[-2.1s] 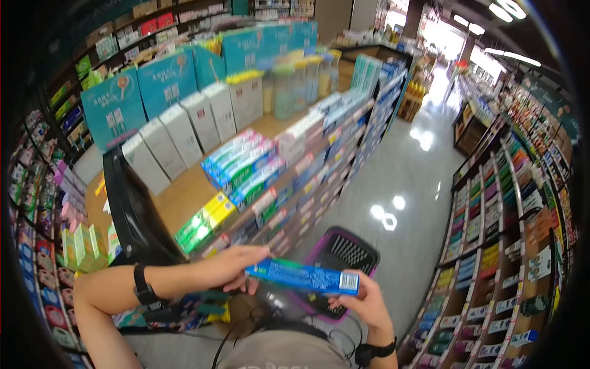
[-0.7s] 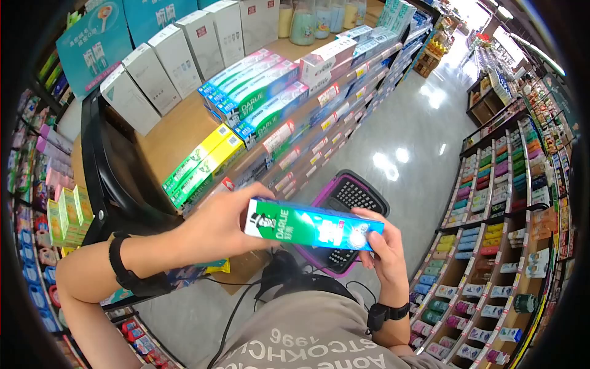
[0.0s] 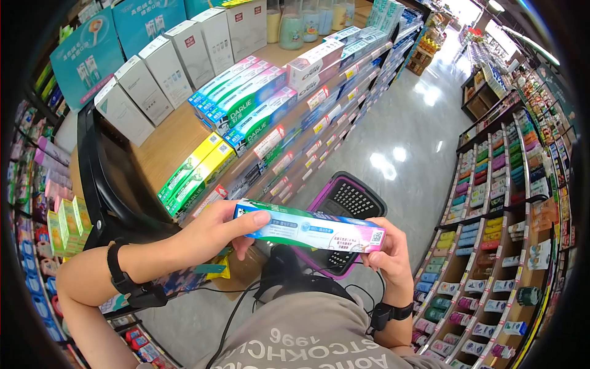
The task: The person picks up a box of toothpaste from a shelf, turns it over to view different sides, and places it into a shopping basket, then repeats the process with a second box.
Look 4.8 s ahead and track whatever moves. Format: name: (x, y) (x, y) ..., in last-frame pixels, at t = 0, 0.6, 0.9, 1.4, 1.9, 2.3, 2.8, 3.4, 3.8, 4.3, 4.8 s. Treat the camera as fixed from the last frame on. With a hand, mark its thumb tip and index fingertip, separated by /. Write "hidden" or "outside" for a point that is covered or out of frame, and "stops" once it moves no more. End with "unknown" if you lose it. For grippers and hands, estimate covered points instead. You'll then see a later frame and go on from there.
green and blue Darlie toothpaste box: (310, 229) (305, 231) (305, 231) (309, 224) (350, 221) (332, 265) (338, 244) stops
left hand: (266, 214)/(262, 237) (271, 222)/(266, 248) (268, 224)/(264, 248) (277, 236)/(272, 233) (241, 254)/(240, 237) (236, 252)/(248, 227) (231, 256)/(245, 231) (224, 257)/(219, 247) (224, 253)/(222, 237) (225, 252)/(224, 244) (226, 249)/(225, 244)
right hand: (366, 257)/(362, 225) (369, 259)/(370, 223) (350, 263)/(363, 223) (365, 246)/(359, 235) (367, 222)/(369, 234) (339, 256)/(338, 265) (342, 250)/(338, 255) (366, 175)/(364, 178) (292, 103)/(289, 88) (249, 116)/(203, 86) (238, 129)/(205, 107)

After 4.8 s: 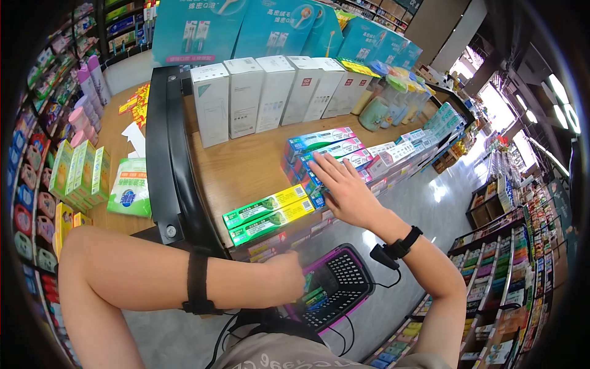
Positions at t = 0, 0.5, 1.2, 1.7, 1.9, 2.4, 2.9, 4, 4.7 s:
green and blue Darlie toothpaste box: (336, 161) (348, 180) (385, 299) (384, 312) (379, 311) (373, 299) (371, 297) (371, 290) (357, 290)
left hand: (278, 293)/(276, 287) (269, 299)/(273, 295) (285, 312)/(306, 292) (353, 331)/(360, 290) (353, 333)/(356, 291) (350, 320)/(357, 278) (352, 317)/(358, 279) (358, 311)/(367, 260) (359, 331)/(383, 271)
right hand: (330, 195)/(314, 163) (337, 221)/(327, 195) (415, 331)/(439, 301) (413, 340)/(440, 318) (399, 339)/(430, 313) (384, 323)/(419, 295) (387, 319)/(424, 290) (385, 318)/(415, 297) (353, 330)/(362, 288)

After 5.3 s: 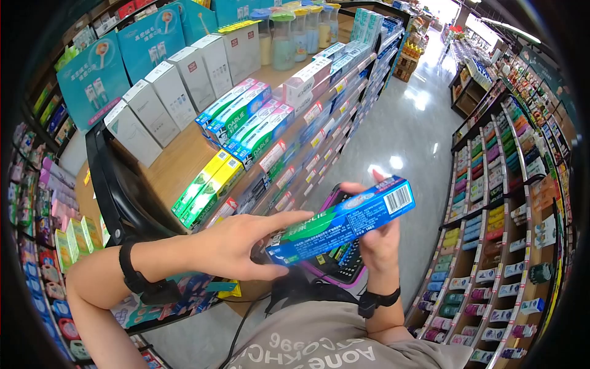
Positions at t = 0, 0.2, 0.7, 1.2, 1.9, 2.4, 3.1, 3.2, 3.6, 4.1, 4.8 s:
green and blue Darlie toothpaste box: (339, 222) (341, 231) (332, 242) (329, 243) (327, 242) (328, 236) (326, 237) (326, 237) (328, 234) stops
left hand: (281, 277)/(305, 216) (283, 277)/(311, 222) (285, 271)/(307, 225) (277, 265)/(301, 231) (276, 257)/(296, 224) (280, 262)/(294, 227) (275, 253)/(294, 220) (276, 255)/(293, 222) (283, 265)/(296, 232) (280, 258)/(290, 224) (281, 254)/(291, 223)
right hand: (362, 238)/(369, 171) (384, 238)/(389, 177) (357, 265)/(369, 207) (354, 269)/(364, 226) (346, 264)/(362, 228) (348, 260)/(362, 224) (345, 259)/(361, 220) (345, 260)/(361, 221) (350, 253)/(362, 217) (346, 252)/(359, 214) (346, 253)/(359, 215)

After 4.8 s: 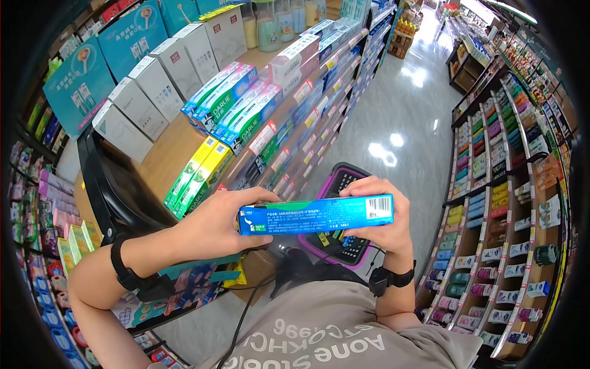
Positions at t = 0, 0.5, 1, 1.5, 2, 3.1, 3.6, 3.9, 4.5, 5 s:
green and blue Darlie toothpaste box: (316, 215) (322, 217) (317, 211) (314, 214) (313, 219) (315, 222) (314, 220) (314, 220) (302, 223) (302, 225)
left hand: (270, 241)/(279, 206) (275, 253)/(281, 213) (270, 233)/(280, 193) (264, 234)/(275, 197) (266, 235)/(276, 200) (266, 241)/(278, 206) (266, 238)/(278, 204) (274, 242)/(279, 200) (272, 227)/(266, 206) (272, 227)/(267, 205)
right hand: (341, 237)/(353, 194) (348, 238)/(359, 194) (342, 234)/(357, 193) (337, 237)/(353, 198) (336, 242)/(353, 202) (338, 247)/(355, 206) (337, 245)/(354, 203) (337, 242)/(354, 206) (322, 246)/(335, 211) (323, 245)/(336, 212)

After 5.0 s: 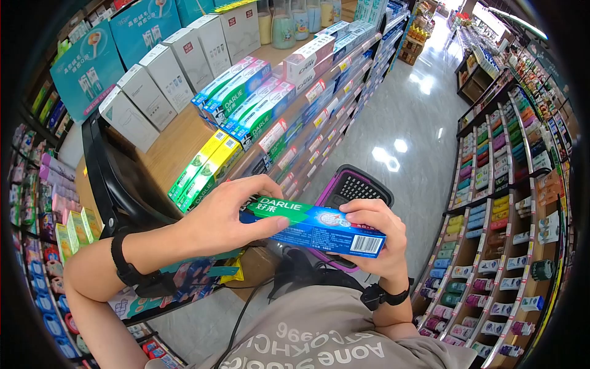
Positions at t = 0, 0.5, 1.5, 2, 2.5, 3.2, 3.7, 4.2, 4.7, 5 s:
green and blue Darlie toothpaste box: (313, 226) (314, 226) (328, 213) (323, 210) (332, 195) (325, 194) (330, 198) (332, 204) stops
left hand: (284, 227)/(278, 203) (282, 228)/(278, 203) (292, 244)/(295, 196) (273, 182)/(281, 188) (281, 203)/(286, 171) (272, 177)/(270, 195) (279, 198)/(279, 212) (289, 224)/(284, 207) (292, 231)/(286, 208) (289, 231)/(285, 208)
right hand: (332, 247)/(348, 215) (327, 254)/(348, 217) (360, 230)/(379, 179) (353, 237)/(381, 183) (370, 209)/(388, 168) (355, 221)/(374, 179) (359, 222)/(377, 186) (364, 225)/(380, 188) (361, 227)/(381, 187) (358, 230)/(380, 190)

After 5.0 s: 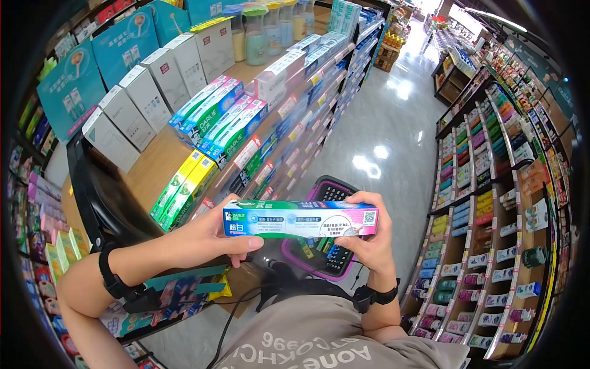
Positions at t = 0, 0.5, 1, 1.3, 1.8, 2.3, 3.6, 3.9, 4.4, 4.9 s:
green and blue Darlie toothpaste box: (301, 220) (302, 222) (302, 222) (302, 222) (303, 224) (302, 222) (295, 228) (303, 232) (299, 233) (297, 231)
left hand: (260, 244)/(257, 223) (264, 251)/(257, 224) (264, 252)/(257, 222) (264, 255)/(258, 222) (265, 251)/(257, 226) (262, 242)/(254, 223) (260, 255)/(248, 209) (265, 252)/(259, 218) (260, 248)/(253, 219) (260, 243)/(254, 217)
right hand: (330, 240)/(349, 200) (329, 245)/(351, 199) (330, 244)/(351, 199) (330, 245)/(352, 200) (331, 249)/(352, 202) (330, 247)/(347, 204) (321, 262)/(343, 212) (329, 268)/(393, 189) (320, 270)/(380, 193) (320, 267)/(356, 194)

